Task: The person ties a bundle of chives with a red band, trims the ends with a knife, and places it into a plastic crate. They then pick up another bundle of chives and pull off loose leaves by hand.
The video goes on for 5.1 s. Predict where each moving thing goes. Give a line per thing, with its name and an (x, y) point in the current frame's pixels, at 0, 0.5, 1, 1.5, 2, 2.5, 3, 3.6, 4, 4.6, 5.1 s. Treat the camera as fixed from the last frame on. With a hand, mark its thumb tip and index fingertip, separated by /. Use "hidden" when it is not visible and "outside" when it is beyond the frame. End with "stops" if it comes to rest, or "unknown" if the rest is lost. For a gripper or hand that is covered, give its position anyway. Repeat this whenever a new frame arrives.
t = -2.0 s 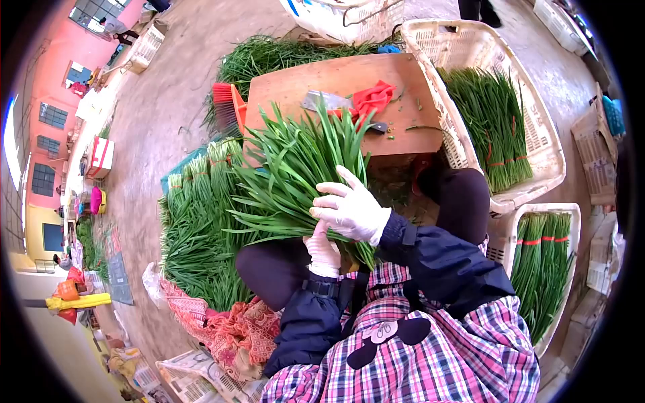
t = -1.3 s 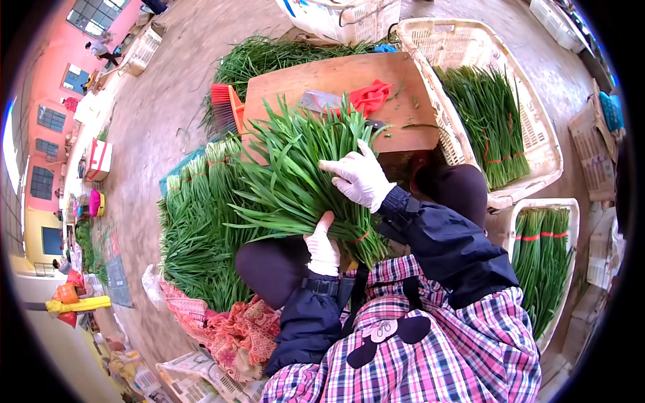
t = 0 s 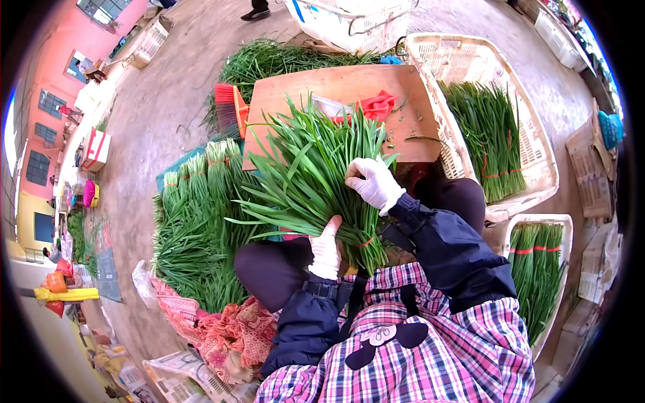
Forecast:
chive bundle with red band: (321, 181) (329, 181) (309, 188) (306, 185) (307, 184) (310, 194) (317, 189) (328, 194) (326, 190) stops
left hand: (337, 216)/(330, 209) (340, 222)/(333, 208) (323, 221)/(317, 214) (326, 220)/(317, 211) (326, 220)/(322, 212) (328, 219)/(323, 210) (340, 220)/(331, 208) (339, 223)/(333, 214) (337, 222)/(331, 214) (334, 225)/(329, 214) (340, 225)/(335, 210)
right hand: (348, 183)/(352, 180) (382, 99)/(383, 99) (400, 132)/(392, 121) (318, 186)/(325, 183) (328, 180)/(330, 185) (336, 160)/(337, 164) (322, 157)/(322, 162) (380, 134)/(374, 137) (360, 234)/(356, 222) (358, 260)/(353, 258) (352, 191)/(345, 186)

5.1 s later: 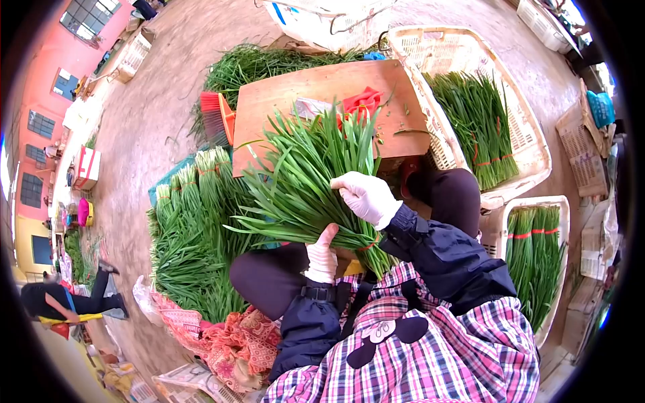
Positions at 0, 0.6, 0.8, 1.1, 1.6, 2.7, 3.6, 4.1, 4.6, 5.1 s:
right hand: (344, 191)/(336, 186) (328, 164)/(334, 160) (324, 160)/(333, 157) (330, 160)/(333, 159) (333, 173)/(329, 170) (313, 190)/(297, 185) (323, 162)/(316, 172) (334, 163)/(327, 151) (330, 173)/(327, 164) (326, 178)/(325, 171)

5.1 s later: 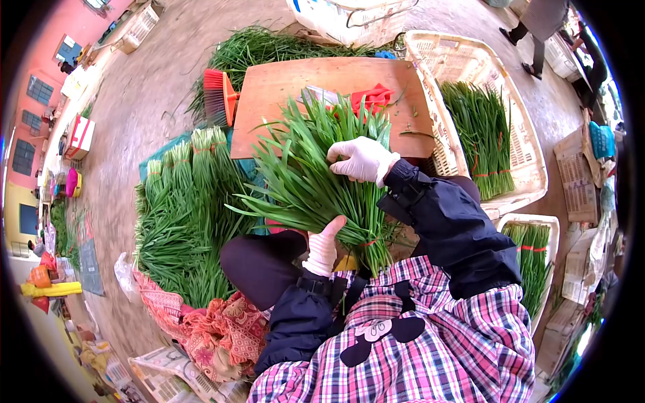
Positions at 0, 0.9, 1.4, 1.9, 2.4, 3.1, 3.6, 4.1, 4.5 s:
chive bundle with red band: (324, 179) (317, 182) (317, 179) (308, 188) (344, 160) (345, 150) (328, 164) (288, 181) (269, 192)
left hand: (343, 220)/(331, 202) (338, 215)/(331, 204) (337, 216)/(327, 203) (325, 227)/(320, 212) (309, 249)/(282, 220) (316, 164)/(326, 159) (303, 175)/(316, 165) (259, 193)/(273, 177) (239, 207)/(254, 189)
right hand: (334, 168)/(333, 161) (346, 202)/(326, 195) (318, 202)/(316, 201) (356, 238)/(368, 192) (357, 205)/(347, 187) (365, 191)/(358, 166) (383, 180)/(373, 175) (368, 202)/(361, 201) (361, 236)/(360, 230)

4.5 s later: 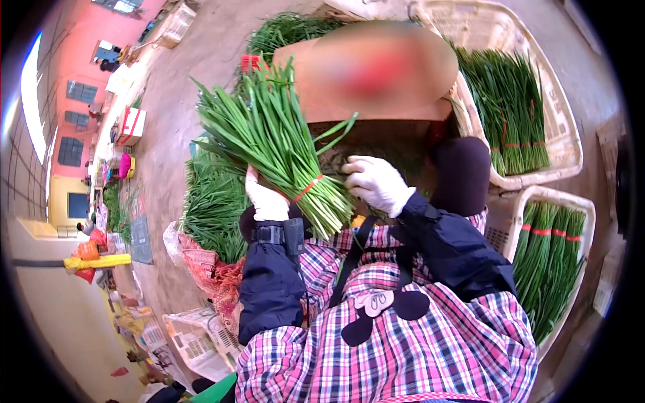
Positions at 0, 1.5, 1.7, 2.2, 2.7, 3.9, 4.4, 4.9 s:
chive bundle with red band: (276, 149) (323, 125) (321, 128) (317, 126) (314, 126) (329, 124) (329, 123) (315, 135)
left hand: (250, 161)/(264, 147) (326, 159)/(322, 150) (324, 159)/(318, 148) (330, 162)/(320, 147) (328, 162)/(318, 148) (340, 164)/(330, 150) (337, 162)/(326, 147) (296, 148)/(311, 137)
right hand: (357, 190)/(355, 183) (336, 156)/(341, 134) (347, 142)/(358, 112) (316, 121)/(306, 100) (344, 80)/(337, 84) (315, 122)/(285, 113) (326, 101)/(314, 79) (381, 107)/(364, 85)

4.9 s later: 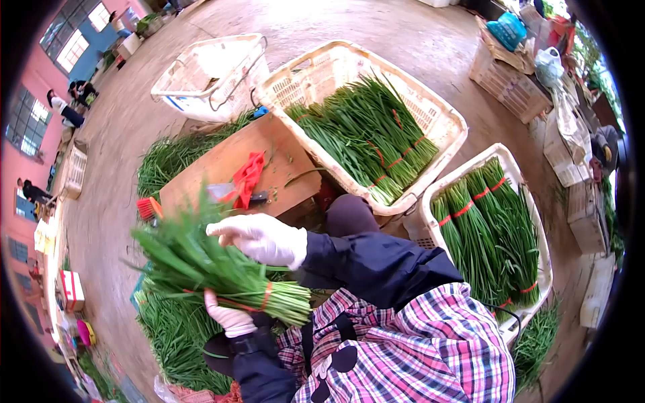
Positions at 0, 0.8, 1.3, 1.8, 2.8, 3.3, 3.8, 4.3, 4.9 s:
chive bundle with red band: (217, 270) (203, 254) (404, 10) (321, 94) (335, 137) stops
red patterned fringed cloth: (202, 396) (202, 396) (202, 396) (202, 396) (202, 396) (202, 396) (208, 402) outside outside
left hand: (207, 287)/(215, 272) (142, 267)/(177, 248) (164, 233)/(195, 229) (234, 206)/(250, 214) (249, 209)/(259, 214) (188, 312)/(207, 305) (223, 369)/(223, 366) (270, 390)/(275, 393) (285, 402)/outside
right hand: (238, 242)/(217, 233) (229, 282)/(184, 228) (397, 35)/(373, 37) (332, 100)/(334, 98) (327, 127)/(323, 112) (340, 115)/(334, 104) (356, 119)/(347, 106) (337, 142)/(329, 131) (365, 145)/(354, 134)

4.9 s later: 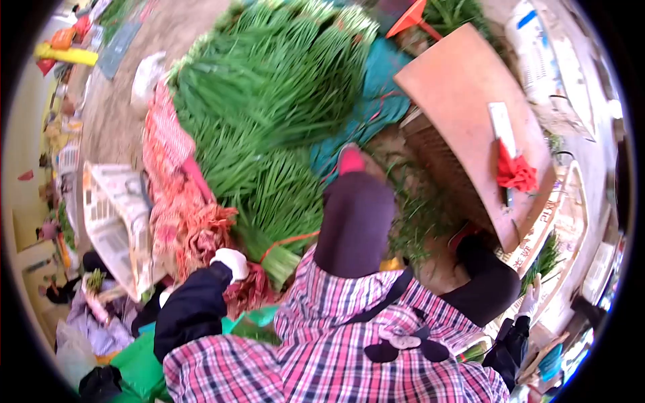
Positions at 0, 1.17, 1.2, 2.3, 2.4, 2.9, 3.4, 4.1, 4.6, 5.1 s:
chive bundle with trailing red tie: (282, 222) (285, 217) (284, 218) (216, 73) (235, 29) (486, 200) (465, 218) (451, 233) (447, 230) (447, 244)
red patterned fringed cloth: (200, 230) (243, 314) stops
left hand: (249, 267)/(240, 267) (261, 258)/(263, 246) (259, 259)/(261, 248) (148, 123)/(149, 87) (136, 96)/(163, 61) (505, 276)/(520, 210) (505, 248)/(502, 209) (475, 269)/(475, 234) (465, 267)/(465, 230) (463, 277)/(466, 238)
right hand: (530, 286)/(538, 274) (514, 306)/(515, 298) (513, 306)/(514, 298) (523, 287)/(541, 267) (517, 305)/(563, 279) (488, 255)/(535, 227) (501, 271)/(518, 262) (478, 266)/(485, 264) (508, 271)/(506, 266) (564, 293)/(557, 290)

